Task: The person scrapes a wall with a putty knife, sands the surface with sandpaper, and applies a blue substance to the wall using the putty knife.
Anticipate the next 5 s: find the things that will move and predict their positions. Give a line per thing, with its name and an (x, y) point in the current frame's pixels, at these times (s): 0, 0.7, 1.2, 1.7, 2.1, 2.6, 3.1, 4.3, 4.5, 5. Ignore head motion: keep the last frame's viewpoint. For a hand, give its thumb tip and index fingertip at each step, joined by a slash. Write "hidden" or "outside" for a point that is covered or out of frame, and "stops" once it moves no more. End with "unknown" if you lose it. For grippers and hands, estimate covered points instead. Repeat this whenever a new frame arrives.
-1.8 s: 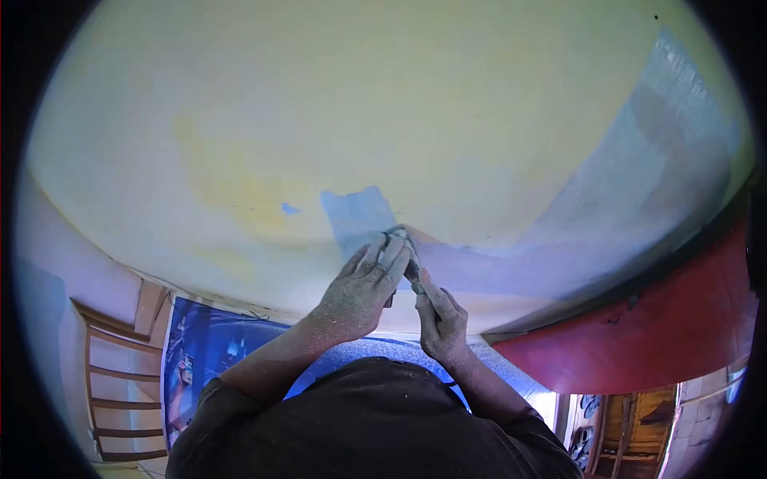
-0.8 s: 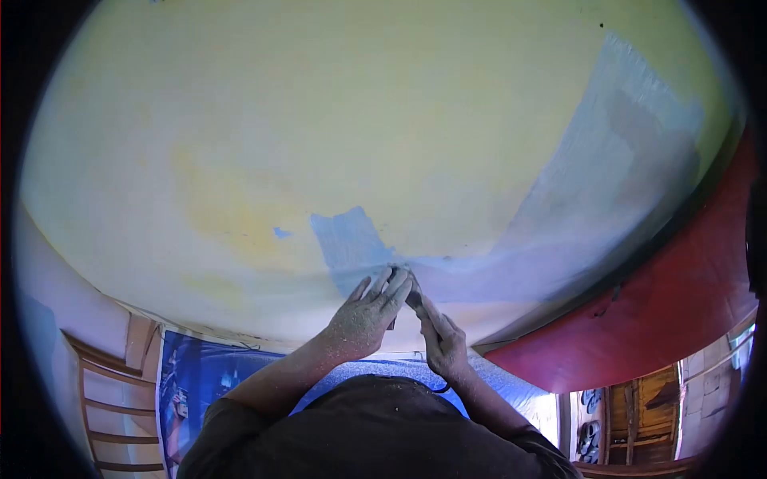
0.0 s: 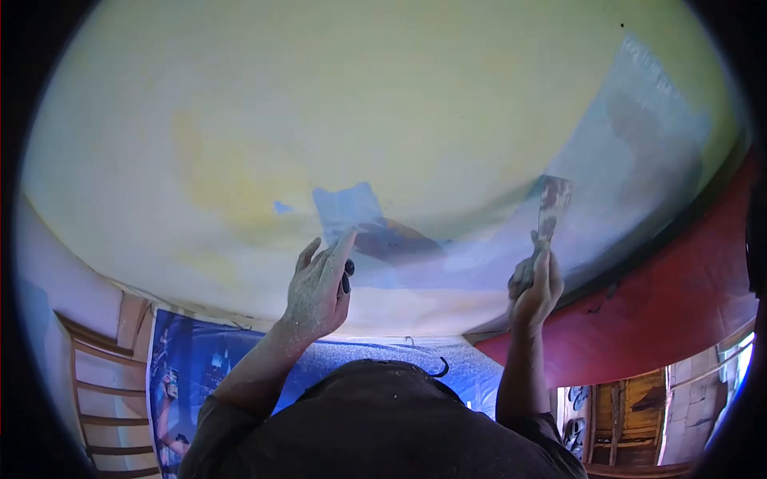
metal putty knife: (548, 224) (398, 273) (397, 264) (394, 261) (395, 268) (395, 269) (390, 254) (394, 252) (401, 267) (397, 250)
dark rolled sandpaper: (348, 274) (371, 298) (372, 295) (369, 291) (365, 294) (368, 297) (362, 284) (371, 278) (377, 292) (376, 280)
left hand: (336, 281)/(351, 233) (367, 295)/(383, 254) (367, 292)/(383, 249) (365, 288)/(382, 243) (362, 291)/(382, 250) (363, 291)/(383, 252) (360, 279)/(377, 235) (367, 275)/(385, 229) (370, 289)/(391, 245) (368, 275)/(388, 228)
right hand: (547, 249)/(528, 256) (408, 298)/(410, 275) (402, 292)/(408, 272) (399, 289)/(406, 269) (399, 294)/(406, 273) (402, 291)/(405, 270) (398, 282)/(401, 260) (401, 281)/(404, 262) (406, 293)/(409, 274) (404, 278)/(406, 257)

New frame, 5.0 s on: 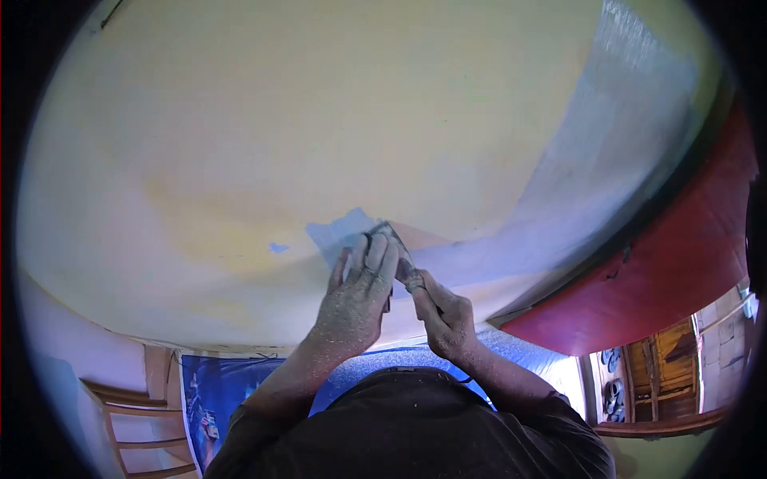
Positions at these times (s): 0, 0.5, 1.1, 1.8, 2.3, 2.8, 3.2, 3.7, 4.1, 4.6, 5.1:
metal putty knife: (404, 267) (393, 256) (396, 263) (409, 277) (407, 278) (417, 286) (413, 286) (413, 283) (414, 285) (417, 292) (409, 278)
dark rolled sandpaper: (388, 302) (379, 290) (379, 295) (394, 302) (393, 305) (403, 313) (399, 312) (399, 311) (399, 312) (405, 316) (396, 304)
left hand: (380, 297)/(390, 248) (369, 286)/(376, 233) (369, 289)/(380, 238) (384, 297)/(395, 247) (384, 301)/(397, 252) (392, 307)/(408, 264) (391, 306)/(405, 263) (390, 305)/(404, 263) (392, 305)/(405, 262) (398, 312)/(412, 271) (386, 300)/(398, 252)
right hand: (416, 294)/(414, 270) (408, 285)/(406, 261) (410, 290)/(407, 263) (421, 298)/(418, 277) (415, 301)/(415, 285) (424, 306)/(425, 290) (421, 305)/(421, 289) (424, 306)/(426, 288) (421, 305)/(419, 290) (426, 312)/(427, 296) (418, 300)/(416, 280)

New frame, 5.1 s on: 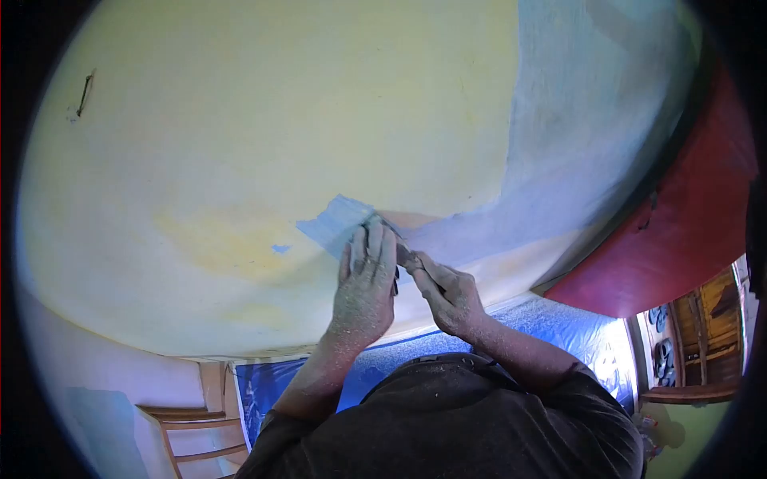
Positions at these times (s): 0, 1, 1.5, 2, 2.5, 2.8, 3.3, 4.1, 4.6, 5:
metal putty knife: (405, 255) (400, 256) (431, 266) (441, 268) (430, 256) (424, 260) stops
dark rolled sandpaper: (394, 284) (390, 285) (402, 298) (347, 292) (388, 283) (382, 264) stops
left hand: (387, 281)/(386, 231) (382, 284)/(382, 231) (395, 299)/(402, 255) (354, 292)/(345, 263) (406, 282)/(396, 274) (402, 251)/(403, 257) (397, 241)/(402, 247) stops
right hand: (416, 277)/(416, 257) (414, 277)/(413, 257) (445, 287)/(445, 267) (454, 291)/(454, 265) (448, 284)/(442, 251) (441, 286)/(438, 253) (439, 281)/(435, 247) stops

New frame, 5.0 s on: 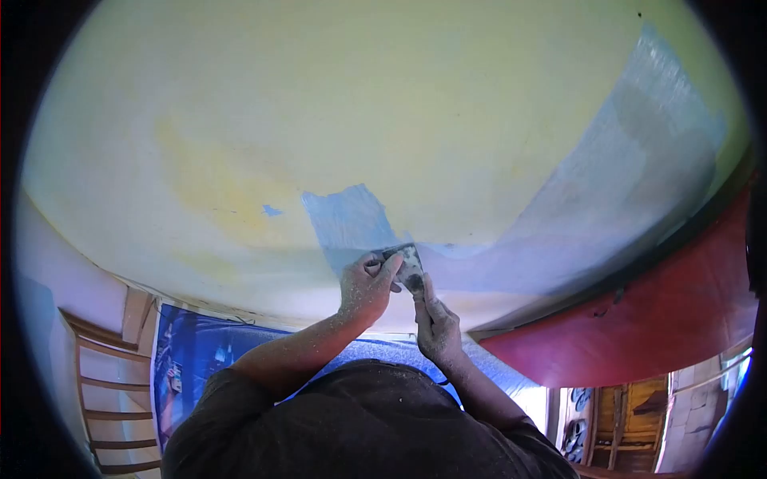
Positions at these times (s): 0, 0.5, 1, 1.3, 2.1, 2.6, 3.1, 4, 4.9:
dark rolled sandpaper: (374, 266) (370, 259) (370, 261) (367, 255) (343, 294) (375, 267) (373, 270) (371, 271) (368, 264)
left hand: (399, 256)/(394, 263) (397, 249)/(395, 256) (396, 248)/(393, 257) (395, 243)/(394, 251) (369, 294)/(359, 295) (402, 261)/(396, 269) (399, 262)/(393, 270) (399, 259)/(394, 268) (396, 254)/(391, 264)
right hand: (417, 305)/(425, 273) (419, 301)/(427, 267) (416, 302)/(425, 270) (420, 296)/(430, 261) (432, 309)/(424, 297) (427, 308)/(420, 305) (428, 309)/(420, 306) (432, 305)/(428, 309) (424, 302)/(420, 305)

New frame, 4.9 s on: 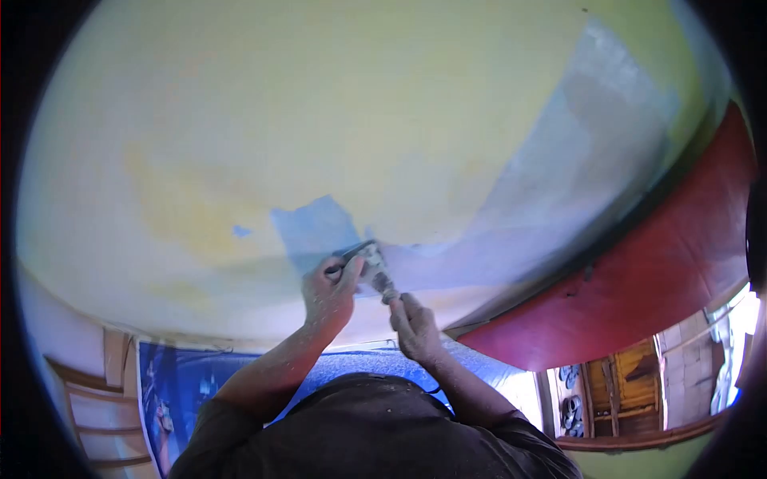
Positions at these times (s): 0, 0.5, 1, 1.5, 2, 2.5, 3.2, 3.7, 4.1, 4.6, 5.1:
metal putty knife: (381, 280) (381, 282) (383, 279) (394, 292) (383, 281) (378, 277) (379, 275) (386, 276) (385, 275) (381, 278) (372, 269)
dark rolled sandpaper: (333, 272) (338, 271) (337, 271) (249, 285) (278, 291) (287, 293) stops
left hand: (359, 259)/(355, 269) (360, 260)/(354, 269) (361, 260)/(356, 269) (269, 271)/(241, 246) (274, 286)/(271, 240) (283, 290)/(280, 244) stops
right hand: (392, 302)/(389, 306) (391, 300)/(390, 305) (395, 300)/(392, 298) (404, 313)/(404, 301) (397, 312)/(396, 280) (400, 305)/(394, 277) (397, 304)/(392, 275) (405, 301)/(399, 272) (402, 302)/(397, 272) (398, 307)/(394, 277) (391, 300)/(386, 268)

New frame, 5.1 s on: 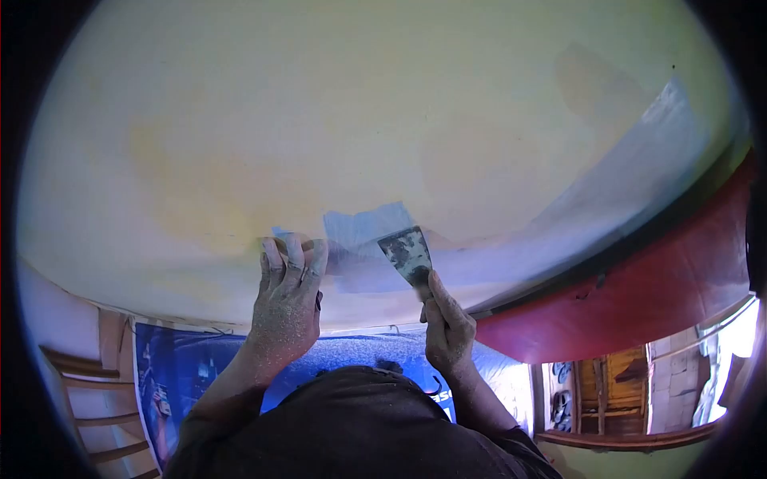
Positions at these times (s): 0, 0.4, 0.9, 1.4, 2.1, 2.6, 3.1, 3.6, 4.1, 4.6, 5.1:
metal putty knife: (416, 273) (416, 285) (416, 283) (413, 279) (412, 282) (426, 276) (430, 280) (430, 277) (424, 267) (418, 262) (419, 275)
dark rolled sandpaper: (319, 301) (319, 302) (388, 351) (395, 321) (388, 321) (398, 316) (402, 324) (401, 323) (397, 313) (390, 310) (389, 314)
left hand: (311, 295)/(318, 245) (312, 295)/(318, 243) (380, 338)/(407, 294) (385, 314)/(408, 271) (381, 308)/(407, 264) (388, 302)/(421, 256) (390, 310)/(423, 266) (390, 307)/(423, 260) (383, 304)/(417, 249) (374, 298)/(411, 239) (375, 303)/(412, 252)

